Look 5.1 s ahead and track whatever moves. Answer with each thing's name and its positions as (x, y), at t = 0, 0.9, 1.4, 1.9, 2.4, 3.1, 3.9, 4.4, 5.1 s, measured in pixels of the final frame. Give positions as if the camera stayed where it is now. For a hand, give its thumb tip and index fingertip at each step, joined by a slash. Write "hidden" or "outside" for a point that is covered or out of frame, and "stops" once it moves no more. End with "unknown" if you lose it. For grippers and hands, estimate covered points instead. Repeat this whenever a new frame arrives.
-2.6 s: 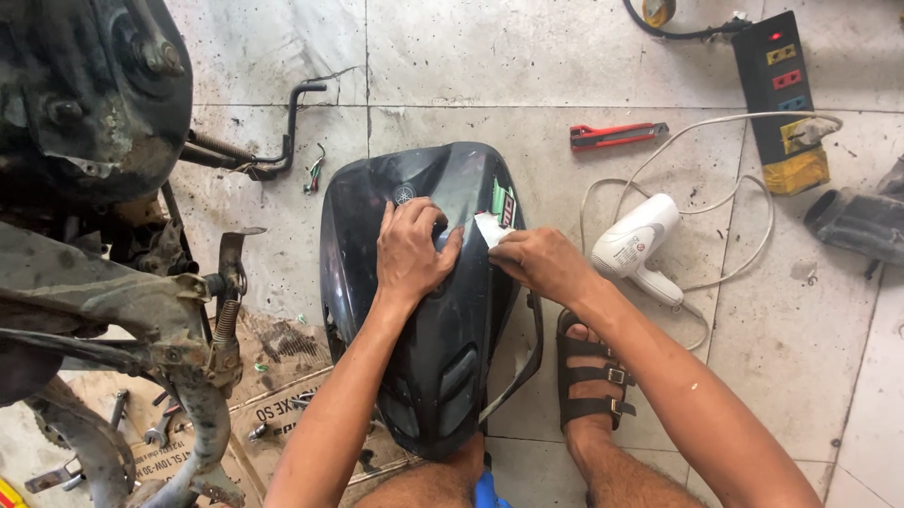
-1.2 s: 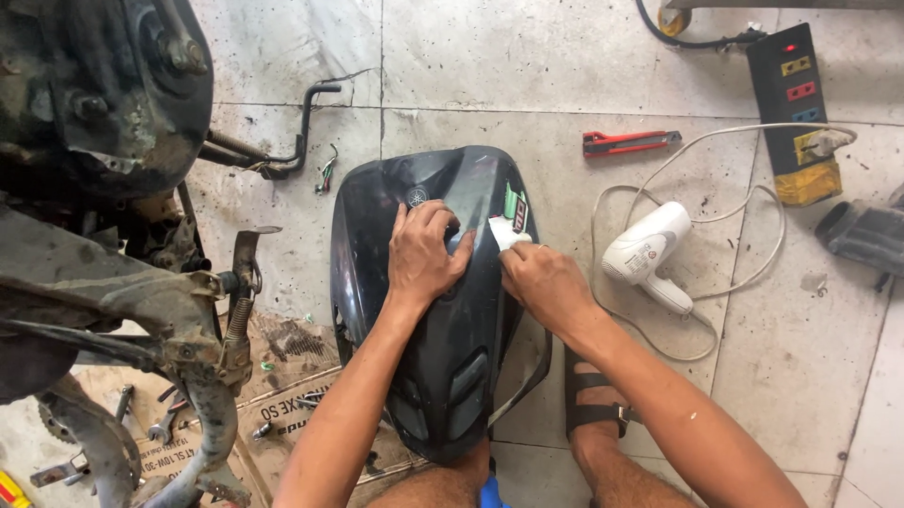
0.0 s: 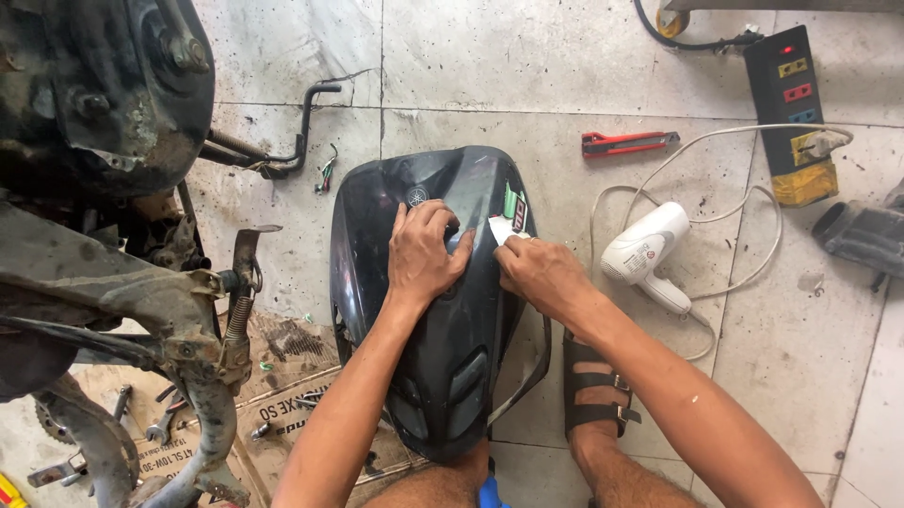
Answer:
black scooter front fairing: (431, 295) (431, 295) (446, 301) (458, 296) (445, 293) stops
green and white decal sticker: (511, 217) (511, 218) (519, 236) (528, 236) (527, 225) stops
white hair dryer: (646, 246) (646, 246) (646, 246) (646, 246) (651, 248) (583, 312) (614, 299) (632, 289) (593, 308)
left hand: (469, 234)/(455, 229) (471, 234)/(455, 229) (508, 273)/(504, 267) (533, 276)/(532, 238) (532, 244)/(533, 226) (533, 231)/(531, 224) (540, 277)/(539, 252) (582, 430)/(580, 401) (537, 357)/(541, 349)
right hand: (505, 266)/(511, 260) (509, 265)/(513, 261) (615, 272)/(609, 298) (605, 291)/(595, 297) (655, 304)/(669, 282) (598, 341)/(595, 308) (607, 333)/(623, 305) (626, 329)/(638, 307) (599, 349)/(597, 306)

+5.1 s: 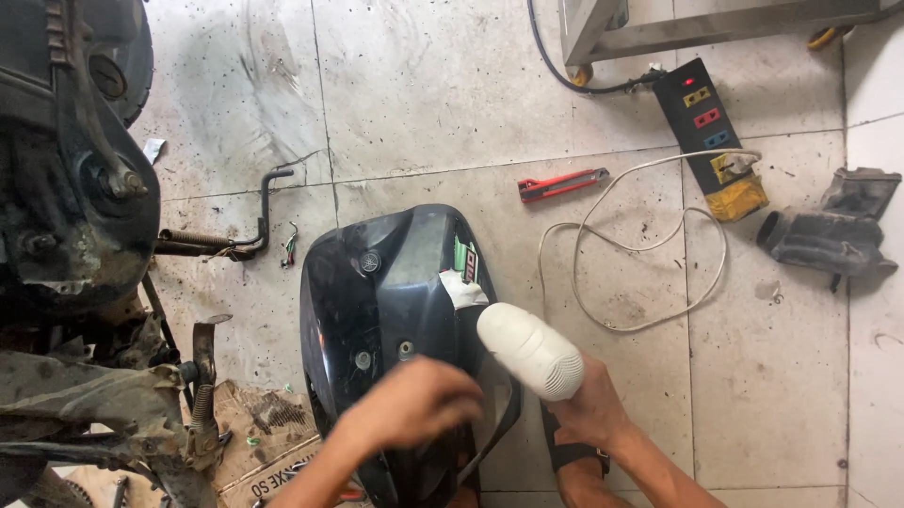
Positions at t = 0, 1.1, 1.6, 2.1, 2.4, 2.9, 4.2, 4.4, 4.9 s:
white hair dryer: (531, 351) (501, 357) (514, 347) (528, 337) (521, 344) (522, 342) stops
left hand: (467, 413)/(476, 403) (369, 267)/(374, 264) (356, 269)/(361, 269) (356, 270)/(368, 264) (444, 272)/(427, 261) (456, 274)/(453, 270) (452, 269)/(452, 268) stops
right hand: (541, 393)/(532, 350) (518, 392)/(510, 353) (527, 381)/(519, 347) (538, 376)/(535, 334) (530, 381)/(527, 346) (532, 380)/(530, 342) (530, 375)/(522, 333) stops

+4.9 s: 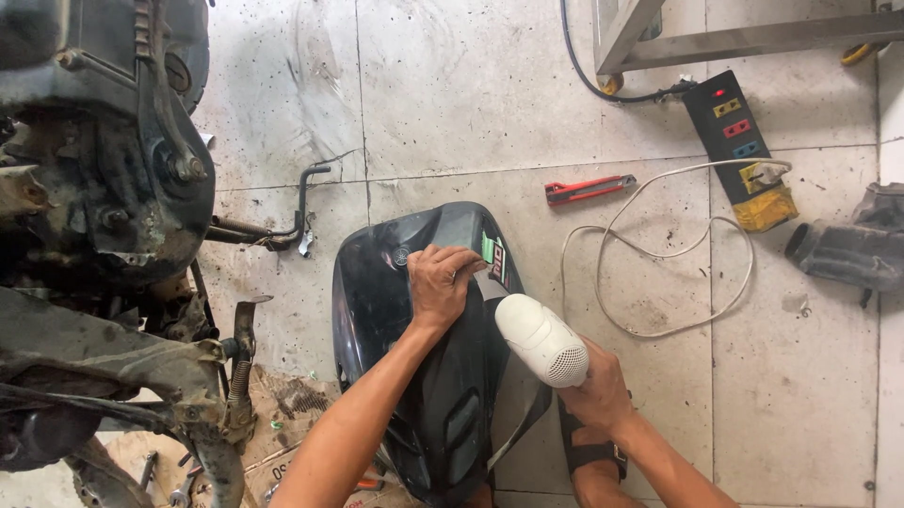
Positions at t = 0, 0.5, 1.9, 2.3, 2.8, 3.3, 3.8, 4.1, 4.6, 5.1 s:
black scooter front fairing: (429, 347) (429, 347) (480, 390) (453, 363) stops
green and white decal sticker: (494, 265) (495, 265) (549, 316) (527, 300) (514, 293) (511, 293) (517, 295) (519, 294) (521, 306) (524, 306)
white hair dryer: (541, 340) (542, 339) (640, 298) (640, 298) (640, 298) (640, 298) (640, 298) (636, 295) (605, 317) (578, 316)
left hand: (482, 265)/(482, 262) (482, 261)/(479, 258) (553, 363)/(534, 323) (521, 330)/(511, 332) (508, 316)/(502, 320) (506, 315)/(502, 317) (511, 314)/(505, 317) (525, 315)/(522, 311) (531, 349)/(527, 357) (531, 348)/(526, 356)
right hand: (553, 377)/(550, 333) (551, 374)/(548, 335) (558, 346)/(556, 342) (532, 334)/(535, 329) (525, 320)/(533, 322) (523, 318)/(531, 317) (582, 313)/(590, 315) (633, 344)/(652, 320) (601, 352)/(609, 339) (578, 360)/(585, 357)

